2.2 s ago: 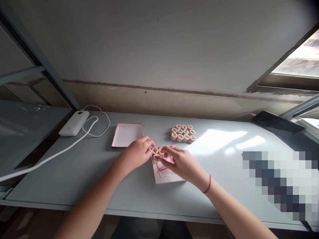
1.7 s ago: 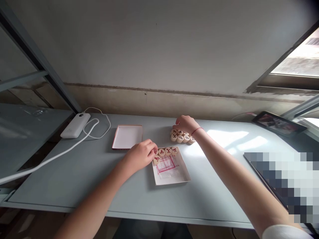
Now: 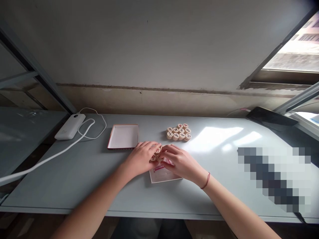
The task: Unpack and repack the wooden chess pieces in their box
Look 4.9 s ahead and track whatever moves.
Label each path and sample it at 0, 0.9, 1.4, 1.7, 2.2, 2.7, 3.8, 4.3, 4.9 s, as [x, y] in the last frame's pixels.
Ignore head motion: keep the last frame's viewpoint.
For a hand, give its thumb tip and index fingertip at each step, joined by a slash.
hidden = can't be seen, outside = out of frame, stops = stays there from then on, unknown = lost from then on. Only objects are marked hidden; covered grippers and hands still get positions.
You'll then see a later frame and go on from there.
round wooden chess piece: [180, 125] [179, 125] [173, 128] [167, 144] [174, 146] [166, 157] stops
round wooden chess piece: [185, 125] [185, 125] [185, 125] [185, 125] [185, 125] [185, 125] [183, 118] [180, 137] [175, 157]
left hand: [156, 160]/[163, 148] [160, 161]/[166, 149] [168, 156]/[166, 137] [164, 152]/[166, 145] [166, 161]/[165, 162] [165, 165]/[164, 147] [168, 163]/[165, 142] [167, 157]/[170, 155] [170, 166]/[167, 153]
right hand: [161, 160]/[159, 160] [176, 126]/[178, 127] [169, 128]/[168, 125] [165, 146]/[164, 142] [173, 148]/[172, 143] [167, 161]/[165, 161] [180, 119]/[182, 120] [180, 135]/[179, 137] [177, 163]/[175, 157]

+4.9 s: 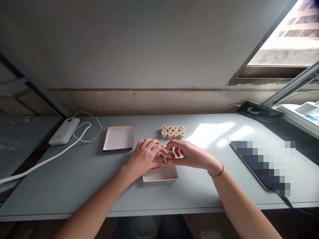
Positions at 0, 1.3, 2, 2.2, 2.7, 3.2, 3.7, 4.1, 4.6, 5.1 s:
round wooden chess piece: [164, 128] [161, 128] [162, 137] [162, 142] [149, 161] [146, 160] stops
round wooden chess piece: [170, 128] [170, 128] [170, 128] [170, 128] [170, 128] [169, 127] [168, 127] [166, 122] [163, 138] [165, 149]
left hand: [165, 164]/[162, 151] [155, 159]/[152, 143] [150, 163]/[150, 166] [148, 165]/[148, 169] [141, 146]/[142, 149] [141, 146]/[143, 149] [143, 148]/[145, 150] [144, 146]/[147, 145] [153, 155]/[157, 150] [155, 167]/[155, 160]
right hand: [170, 160]/[169, 155] [162, 130]/[161, 131] [161, 138]/[161, 137] [162, 144]/[161, 141] [152, 165]/[150, 167] [161, 134]/[160, 132] [166, 130]/[167, 130] [163, 127]/[163, 122] [160, 139]/[160, 137] [166, 155]/[160, 152]

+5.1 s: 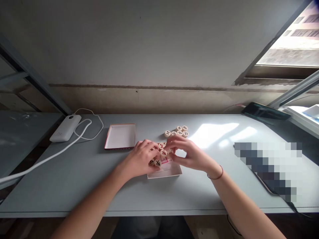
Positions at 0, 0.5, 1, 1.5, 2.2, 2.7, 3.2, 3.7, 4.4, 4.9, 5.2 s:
white cardboard chess box: [164, 163] [162, 163] [161, 160] [161, 159] [162, 160] [162, 160] [162, 160] [161, 160] [159, 155] stops
round wooden chess piece: [168, 149] [157, 161] [154, 157] stops
round wooden chess piece: [179, 128] [179, 128] [179, 128] [177, 125] [170, 140] [175, 143] [169, 155] [164, 158] [160, 154] stops
round wooden chess piece: [185, 128] [185, 128] [185, 128] [185, 128] [185, 128] [185, 128] [185, 128] [185, 128] [184, 128] [174, 129] [170, 139]
left hand: [157, 167]/[158, 160] [158, 172]/[162, 145] [154, 163]/[159, 143] [156, 163]/[160, 142] [160, 155]/[165, 150] [164, 162]/[165, 162] [163, 160]/[162, 158] [158, 163]/[162, 147] [154, 159]/[158, 141] [165, 149]/[165, 135] [170, 146]/[173, 139]
right hand: [169, 155]/[163, 153] [158, 163]/[158, 165] [173, 129]/[172, 127] [176, 127]/[177, 125] [169, 138]/[168, 138] [173, 143]/[171, 141] [170, 160]/[172, 160] [167, 160]/[168, 163] [182, 125]/[186, 126] [173, 128]/[174, 131] [171, 141]/[172, 139]

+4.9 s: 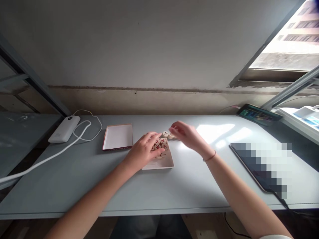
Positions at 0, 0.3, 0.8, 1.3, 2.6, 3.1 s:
round wooden chess piece: [172, 129] [169, 140] [180, 135] [170, 146] [166, 153] [166, 153]
round wooden chess piece: [165, 134] [165, 134] [165, 134] [165, 134] [166, 130] [159, 143]
left hand: [163, 149]/[163, 135] [168, 146]/[171, 139] [168, 158]/[168, 159] [166, 155]/[166, 152] [152, 160]/[154, 159] [150, 160]/[153, 157]
right hand: [171, 129]/[172, 132] [169, 141]/[170, 139] [181, 131]/[180, 136] [172, 151]/[168, 148] [167, 134]/[162, 131] [158, 146]/[158, 143]

